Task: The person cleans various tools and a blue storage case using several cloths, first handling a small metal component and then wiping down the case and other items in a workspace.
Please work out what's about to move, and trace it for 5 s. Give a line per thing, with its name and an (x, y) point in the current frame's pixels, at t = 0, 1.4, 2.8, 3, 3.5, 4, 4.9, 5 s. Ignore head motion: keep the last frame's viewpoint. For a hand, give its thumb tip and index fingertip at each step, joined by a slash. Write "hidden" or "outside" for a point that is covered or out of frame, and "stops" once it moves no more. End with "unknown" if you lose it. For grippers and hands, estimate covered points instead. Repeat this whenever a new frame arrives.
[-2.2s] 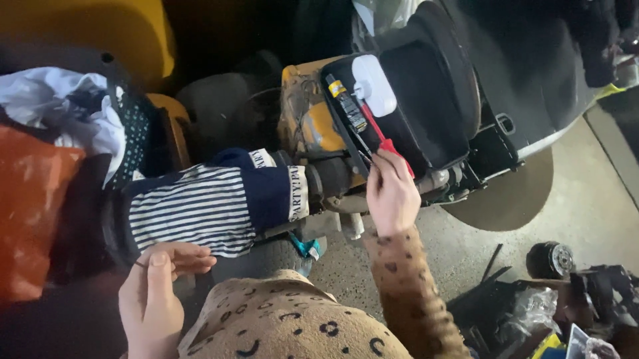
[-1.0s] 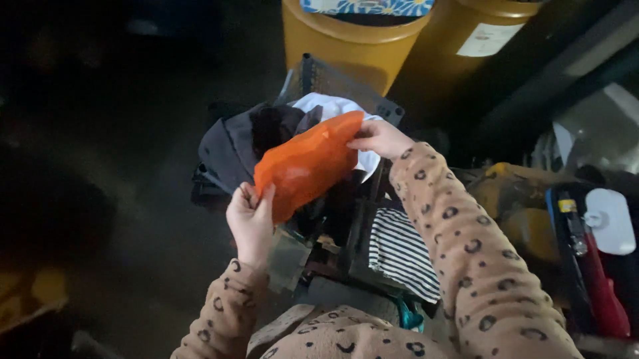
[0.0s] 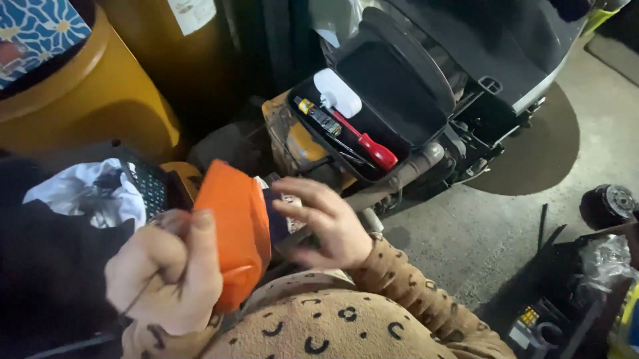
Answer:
orange plastic pouch: (232, 231) (299, 209) (286, 219) (284, 220) (284, 220) (293, 208) (336, 155) (336, 149)
slim metal tool: (346, 152) (346, 152) (346, 152) (350, 148) (357, 146) (374, 132) hidden hidden
left hand: (202, 212)/(170, 286) (331, 207)/(312, 198) (299, 206)/(278, 206) (298, 208)/(276, 207) (298, 211)/(288, 205) (313, 206)/(298, 185) (344, 132)/(334, 141) (339, 130)/(332, 132)
right hand: (283, 244)/(273, 205) (337, 235)/(346, 208) (380, 119)/(382, 121) (368, 153)/(369, 152) (374, 156)/(382, 160) (392, 138)/(394, 136) (392, 145)/(392, 132) (403, 135)/(401, 127)

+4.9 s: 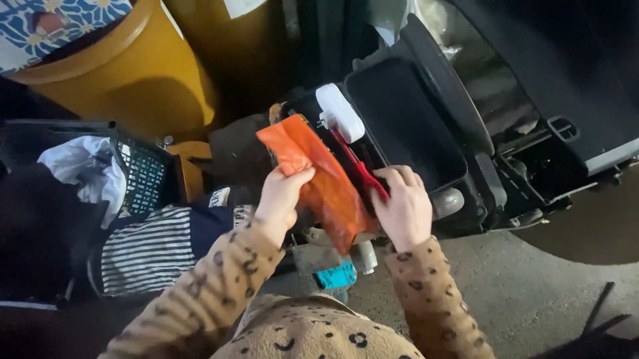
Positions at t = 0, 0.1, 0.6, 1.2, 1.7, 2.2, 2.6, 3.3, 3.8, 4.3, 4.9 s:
orange plastic pouch: (319, 182) (328, 172) (326, 155) (328, 147) (329, 152) (327, 156) (339, 165) (336, 164) (336, 162) (339, 166) (336, 169)
white plug adapter: (340, 113) (340, 113) (340, 113) (340, 113) (340, 113) (340, 113) (338, 107) (339, 108) (342, 103) (334, 107) (345, 129)
left hand: (318, 164)/(304, 172) (323, 157)/(316, 157) (306, 123)/(294, 119) (308, 117)/(297, 113) (316, 145)/(310, 137) (318, 142)/(311, 140) (316, 144)/(307, 143) (318, 143)/(309, 140) (317, 140)/(311, 139) (317, 143)/(313, 138) (317, 139)/(305, 136)
right hand: (374, 190)/(376, 176) (380, 185)/(378, 176) (340, 200)/(337, 186) (322, 181)/(314, 163) (327, 180)/(323, 162) (322, 164)/(324, 148) (340, 125)/(349, 102) (345, 122)/(358, 109) (347, 121)/(362, 107) (338, 125)/(351, 106) (339, 130)/(364, 102)

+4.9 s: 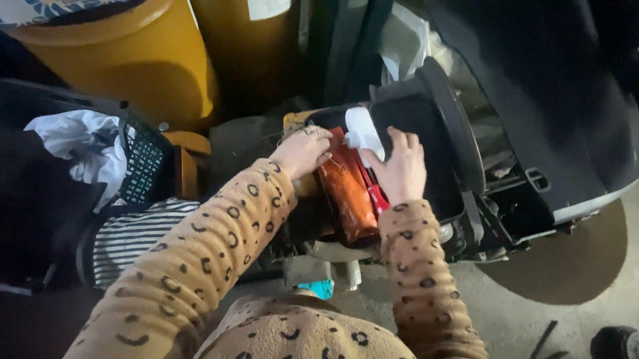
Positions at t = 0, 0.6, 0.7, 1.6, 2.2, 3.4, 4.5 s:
thin black stick: hidden hidden hidden (275, 334) outside (158, 259) hidden
left hand: (334, 156)/(322, 151) (305, 250)/(303, 298) (293, 251)/(294, 295) (264, 337)/(269, 348) outside outside (304, 213)/(310, 207)
right hand: (364, 152)/(391, 131) (402, 259)/(400, 254) (404, 263)/(403, 259) (281, 336)/(281, 320) (270, 356)/outside (165, 264)/(178, 259) (455, 242)/(450, 236)

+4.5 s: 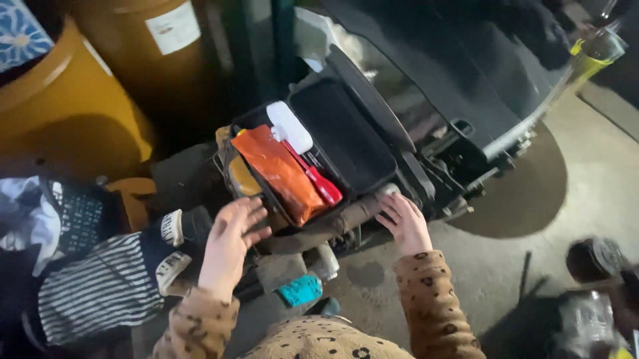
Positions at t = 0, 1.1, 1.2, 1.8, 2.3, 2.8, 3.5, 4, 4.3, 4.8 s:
blue Dremel zip case: (316, 152) (303, 152) (294, 151) (291, 160) (292, 156) (297, 156) (300, 154) (298, 155) (296, 155) (277, 157)
left hand: (243, 207)/(250, 202) (248, 166)/(241, 145) (247, 164)/(242, 143) (242, 150)/(228, 144) (263, 150)/(230, 151) (297, 163)/(320, 155) (338, 208)/(342, 161) (339, 208)/(343, 159) (325, 183)/(319, 151) (297, 234)/(283, 226)
right hand: (395, 194)/(392, 192) (340, 179)/(349, 151) (319, 197)/(323, 165) (308, 228)/(290, 195) (325, 233)/(301, 208) (353, 199)/(350, 188) (358, 198)/(360, 195) (315, 238)/(321, 237) (302, 248)/(305, 237) (295, 196)/(299, 171)

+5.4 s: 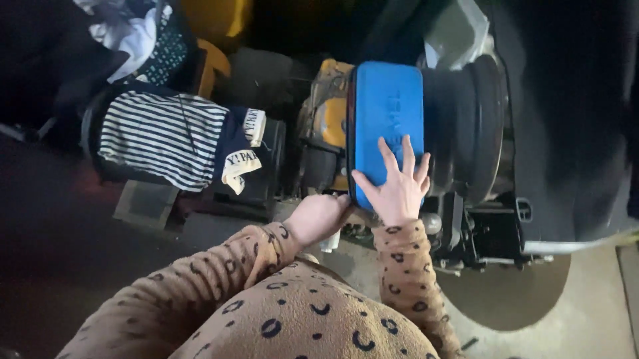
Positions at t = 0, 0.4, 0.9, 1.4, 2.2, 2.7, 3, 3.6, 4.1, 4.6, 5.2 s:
blue Dremel zip case: (386, 135) (390, 138) (385, 143) (398, 146) (377, 149) (390, 154) (390, 187) (410, 219) (375, 195) (370, 146) (402, 141)
left hand: (349, 212)/(341, 210) (341, 163)/(337, 173) (347, 52)/(338, 60) (350, 56)/(351, 55) (358, 85)/(328, 117) (429, 122)/(394, 105) (424, 165)/(387, 130) (410, 207)/(396, 165) (425, 174)/(377, 141) (407, 127)/(359, 122) (334, 217)/(330, 212)
right hand: (353, 175)/(382, 141) (358, 180)/(384, 143) (359, 191)/(382, 152) (361, 190)/(385, 153) (412, 181)/(436, 168) (393, 216)/(407, 194) (474, 193)/(493, 172) (531, 217)/(536, 215) (499, 181)/(482, 173) (403, 202)/(405, 179) (420, 196)/(430, 186)

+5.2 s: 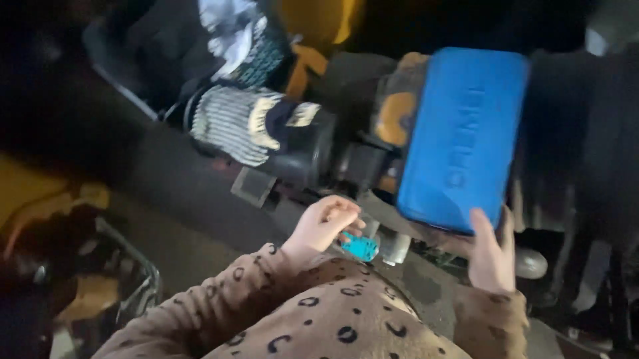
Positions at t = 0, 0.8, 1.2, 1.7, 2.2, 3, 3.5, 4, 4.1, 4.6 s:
navy and white striped socks: (250, 124) (250, 124) (249, 125) (206, 112) (177, 155) (191, 186) (186, 177) (180, 168) (165, 162) (218, 95)
small blue and metal item: hidden (237, 20) (237, 20) (237, 20) (237, 20) (226, 18) (234, 31) (238, 13) (239, 7) (306, 87)
left hand: (355, 214)/(357, 209) (207, 117)/(208, 120) (248, 107)/(249, 106) (116, 142)/(126, 147) (156, 151)/(156, 173) (164, 180)/(172, 183) unknown
right hand: (480, 212)/(507, 204) (291, 200)/(299, 182) (250, 80)/(274, 75) (201, 131)/(197, 118) (161, 169)/(168, 157) (218, 22)/(230, 15) (223, 21)/(241, 24) (226, 4)/(239, 3) outside (295, 81)/(300, 72)

